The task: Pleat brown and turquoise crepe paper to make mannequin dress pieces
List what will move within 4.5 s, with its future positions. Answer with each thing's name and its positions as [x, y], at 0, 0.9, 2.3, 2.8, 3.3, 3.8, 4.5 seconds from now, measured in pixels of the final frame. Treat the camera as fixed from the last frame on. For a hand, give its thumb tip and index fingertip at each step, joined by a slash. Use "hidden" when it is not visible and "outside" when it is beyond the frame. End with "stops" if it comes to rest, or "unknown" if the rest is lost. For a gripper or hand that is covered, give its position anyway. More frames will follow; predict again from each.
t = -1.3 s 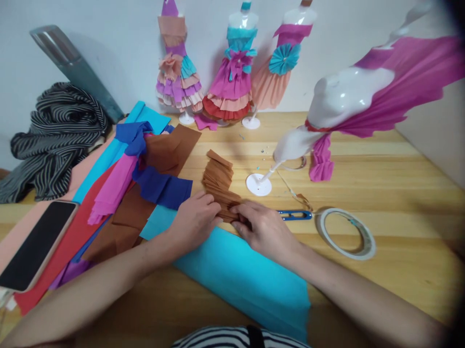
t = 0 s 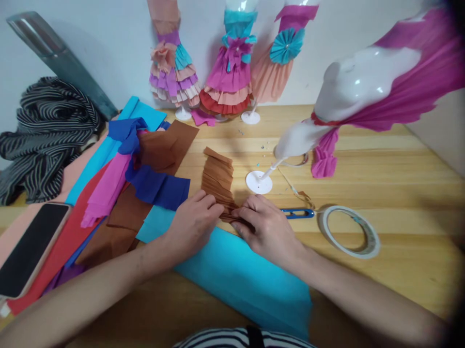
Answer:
left hand: [216, 214]/[217, 218] [221, 211]/[222, 208] [217, 204]/[219, 207] [210, 202]/[215, 195] [222, 211]/[216, 201] [218, 201]/[216, 206] [213, 200]/[216, 194]
right hand: [234, 218]/[232, 218] [238, 212]/[234, 217] [229, 210]/[229, 211] [233, 209]/[231, 213] [233, 209]/[230, 205] [234, 209]/[230, 203] [234, 207]/[231, 211]

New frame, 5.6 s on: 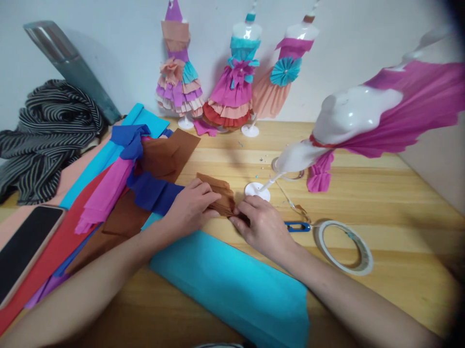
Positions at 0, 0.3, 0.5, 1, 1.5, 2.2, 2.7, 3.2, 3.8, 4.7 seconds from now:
pleated brown crepe paper strip: [220, 196] [222, 196] [223, 194] [224, 194] [230, 205] [226, 199] [224, 193] [220, 193] [223, 192] [223, 189]
left hand: [216, 210]/[218, 204] [219, 213]/[221, 209] [218, 205]/[223, 205] [228, 215]/[227, 208] [227, 210]/[225, 213] [224, 210]/[224, 214] [226, 210]/[230, 207] [204, 182]/[211, 179] [223, 214]/[222, 202] [212, 199]/[219, 202]
right hand: [234, 216]/[236, 218] [233, 215]/[230, 209] [233, 215]/[230, 207] [233, 217]/[232, 213] [270, 223]/[260, 218] [246, 223]/[247, 227] [239, 217]/[239, 217] [237, 216]/[236, 218] [237, 215]/[232, 207] [239, 213]/[231, 204]

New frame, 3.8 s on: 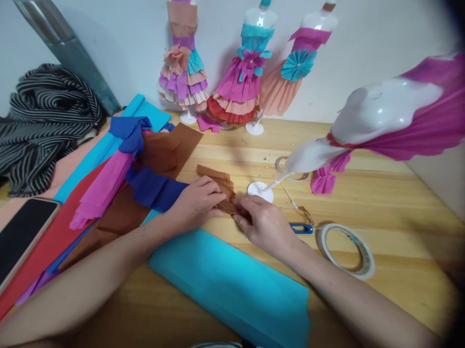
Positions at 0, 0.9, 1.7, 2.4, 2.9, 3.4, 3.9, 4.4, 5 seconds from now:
left hand: [224, 213]/[224, 200] [214, 197]/[220, 200] [215, 195]/[217, 200] [229, 213]/[220, 213] [227, 208]/[229, 208] [227, 213]/[222, 207] [212, 188]/[218, 190] [214, 193]/[218, 198] [221, 207]/[220, 207]
right hand: [238, 214]/[233, 206] [240, 213]/[232, 202] [243, 213]/[239, 215] [242, 216]/[241, 217] [240, 214]/[242, 221] [242, 216]/[240, 218] stops

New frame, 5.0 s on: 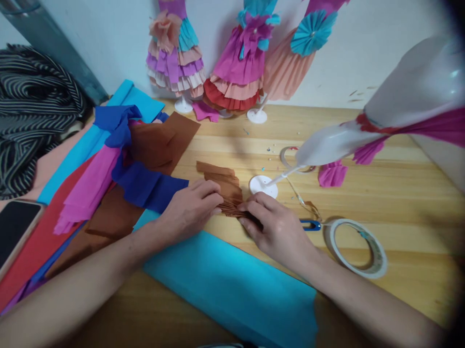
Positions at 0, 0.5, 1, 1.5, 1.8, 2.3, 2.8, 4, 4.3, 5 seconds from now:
left hand: [219, 205]/[218, 205] [224, 209]/[220, 208] [226, 205]/[219, 207] [225, 206]/[222, 203] [223, 203]/[217, 207] [223, 201]/[223, 201] [217, 200]/[216, 208] [214, 194]/[210, 200] [213, 194]/[210, 202] [216, 194]/[214, 203]

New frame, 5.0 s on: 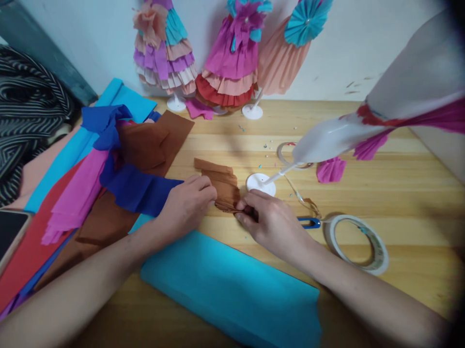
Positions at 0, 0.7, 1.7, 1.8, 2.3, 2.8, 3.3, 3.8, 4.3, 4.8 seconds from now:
left hand: [211, 195]/[210, 204] [211, 196]/[215, 200] [226, 207]/[222, 207] [225, 206]/[222, 207] [215, 195]/[217, 201] [212, 197]/[210, 205] [208, 190]/[215, 190] [206, 198]/[208, 202] [212, 194]/[209, 201] [211, 196]/[213, 199]
right hand: [242, 211]/[240, 213] [241, 211]/[238, 208] [237, 211]/[236, 210] [235, 211]/[235, 209] [232, 210]/[236, 208] [232, 208]/[236, 206] [235, 212]/[234, 216] [237, 215]/[234, 215] [238, 213]/[234, 208] [238, 210]/[236, 205]

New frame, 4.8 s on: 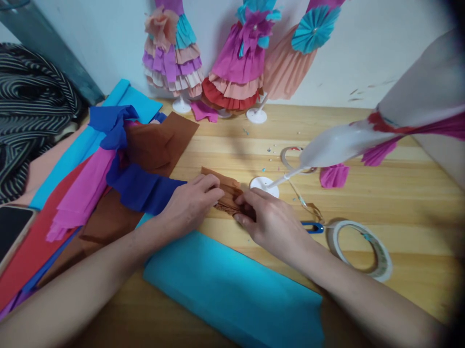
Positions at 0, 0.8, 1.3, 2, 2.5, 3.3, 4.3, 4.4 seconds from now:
right hand: [242, 213]/[239, 208] [241, 212]/[235, 210] [241, 212]/[237, 208] [241, 212]/[235, 205] [240, 211]/[236, 206] [239, 211]/[233, 205] [235, 212]/[229, 216] [234, 212]/[229, 216]

